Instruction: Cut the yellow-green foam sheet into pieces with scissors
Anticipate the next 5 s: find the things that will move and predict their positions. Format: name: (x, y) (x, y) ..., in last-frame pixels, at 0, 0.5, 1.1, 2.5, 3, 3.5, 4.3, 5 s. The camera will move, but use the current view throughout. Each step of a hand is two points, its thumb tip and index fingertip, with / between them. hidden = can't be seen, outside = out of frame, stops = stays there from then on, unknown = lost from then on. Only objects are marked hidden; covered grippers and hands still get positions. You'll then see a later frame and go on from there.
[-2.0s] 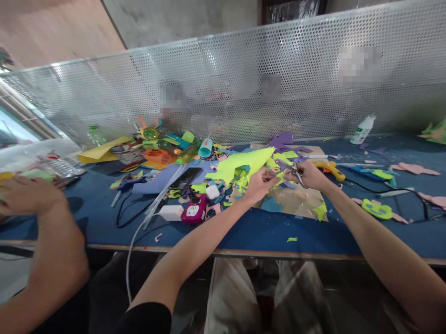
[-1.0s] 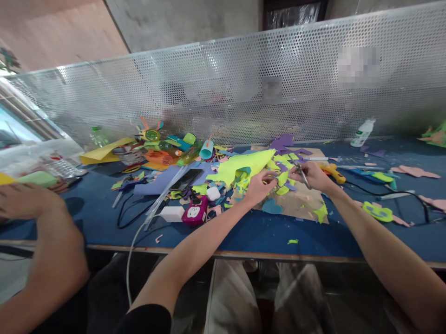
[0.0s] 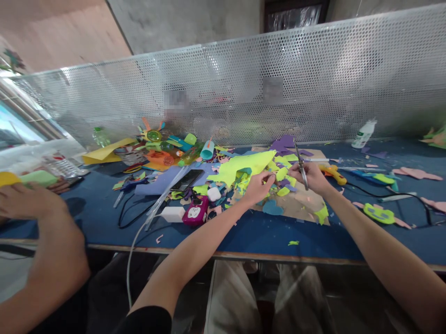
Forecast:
metal scissors: (302, 167) (304, 167) (302, 174) (288, 178) (302, 164) (300, 165) (294, 161) (282, 167)
left hand: (277, 175)/(280, 184) (268, 169)/(268, 176) (270, 170)/(270, 176) (259, 162)/(261, 172) (289, 192)/(285, 192) (279, 188)/(283, 189) (264, 178)/(270, 176) (258, 176)/(262, 170)
right hand: (288, 174)/(290, 175) (290, 175)/(292, 175) (287, 177)/(296, 180) (279, 180)/(282, 181) (294, 162)/(298, 170) (293, 165)/(295, 172) (288, 167)/(291, 164) (282, 176)/(287, 178)

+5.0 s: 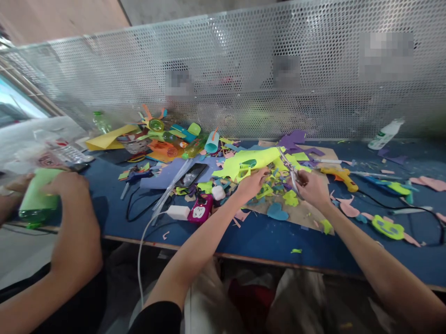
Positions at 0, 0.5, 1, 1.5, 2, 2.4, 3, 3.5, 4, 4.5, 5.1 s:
metal scissors: (291, 172) (312, 171) (310, 175) stops
large yellow-green foam sheet: (249, 160) (248, 158) (251, 163) (249, 148) stops
blue foam heart: (277, 212) (277, 212) (277, 212) (277, 212) (277, 212) (278, 215) (277, 225) stops
small yellow-green foam piece: (291, 199) (291, 199) (291, 199) (291, 199) (294, 200) (294, 184) (282, 195) (284, 203) (282, 203) stops
left hand: (265, 178)/(269, 171) (280, 189)/(286, 179) (266, 180)/(274, 181) (257, 177)/(263, 171) (277, 214)/(285, 201) (280, 209)/(275, 209) (280, 212)/(266, 218) (266, 198)/(264, 199) (277, 205)/(276, 199) (278, 206)/(275, 203) (278, 204)/(274, 205)
right hand: (290, 180)/(295, 182) (312, 176)/(316, 179) (309, 180)/(316, 171) (295, 200)/(287, 192) (293, 205)/(296, 201) (296, 188)/(295, 182) (286, 200)/(283, 177) (287, 207)/(281, 189) (287, 198)/(287, 194) (284, 209)/(283, 200) (284, 204)/(278, 192)

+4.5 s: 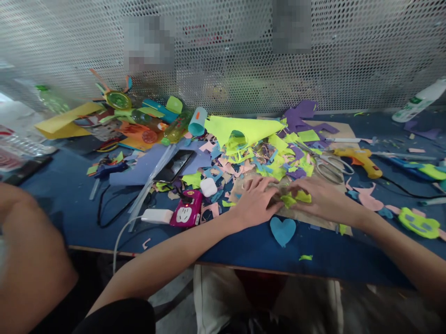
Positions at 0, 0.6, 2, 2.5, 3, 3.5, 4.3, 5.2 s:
small yellow-green foam piece: (303, 197) (305, 195) (297, 194) (289, 193) (289, 194) (305, 195) (306, 193) hidden
left hand: (283, 204)/(279, 198) (283, 203)/(277, 202) (274, 193)/(273, 199) (272, 199)/(275, 197) (280, 197)/(279, 201) (277, 200)/(275, 200) (279, 201)/(276, 199) (285, 202)/(283, 196)
right hand: (291, 207)/(288, 195) (292, 203)/(283, 187) (296, 190)/(293, 190) (299, 196)/(292, 194) (300, 196)/(287, 188) (290, 198)/(284, 182) (295, 192)/(289, 184) (300, 197)/(297, 196)

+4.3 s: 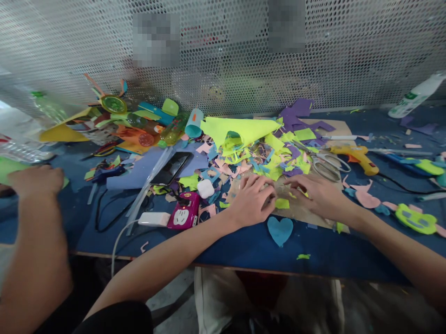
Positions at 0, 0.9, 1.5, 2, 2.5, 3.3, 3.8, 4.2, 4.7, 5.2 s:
left hand: (276, 201)/(273, 199) (281, 202)/(280, 196) (280, 196)/(278, 197) (271, 186)/(266, 181) (275, 196)/(276, 198) (275, 199)/(273, 200) (275, 199)/(270, 201) (275, 199)/(269, 197) (277, 209)/(273, 199) (281, 206)/(279, 200)
right hand: (292, 191)/(286, 184) (296, 196)/(294, 195) (289, 202)/(282, 199) (295, 199)/(291, 197) (296, 202)/(292, 191) (288, 199)/(281, 184) (287, 201)/(283, 189) (288, 201)/(284, 192) (284, 206)/(288, 201) (286, 202)/(288, 199)

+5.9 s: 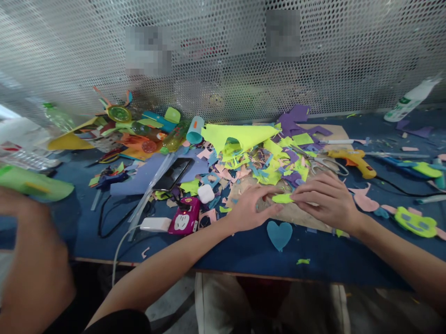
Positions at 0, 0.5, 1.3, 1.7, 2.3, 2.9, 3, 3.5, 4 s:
left hand: (284, 209)/(283, 192) (282, 206)/(282, 190) (280, 204)/(282, 191) (278, 202)/(280, 189) (277, 202)/(275, 196) (276, 207)/(276, 203) stops
right hand: (296, 202)/(292, 200) (296, 202)/(292, 200) (297, 202)/(292, 201) (298, 198)/(290, 182) (287, 202)/(286, 197) (285, 207)/(285, 203) (285, 207)/(284, 202) (284, 208)/(283, 204) (287, 205)/(281, 202)

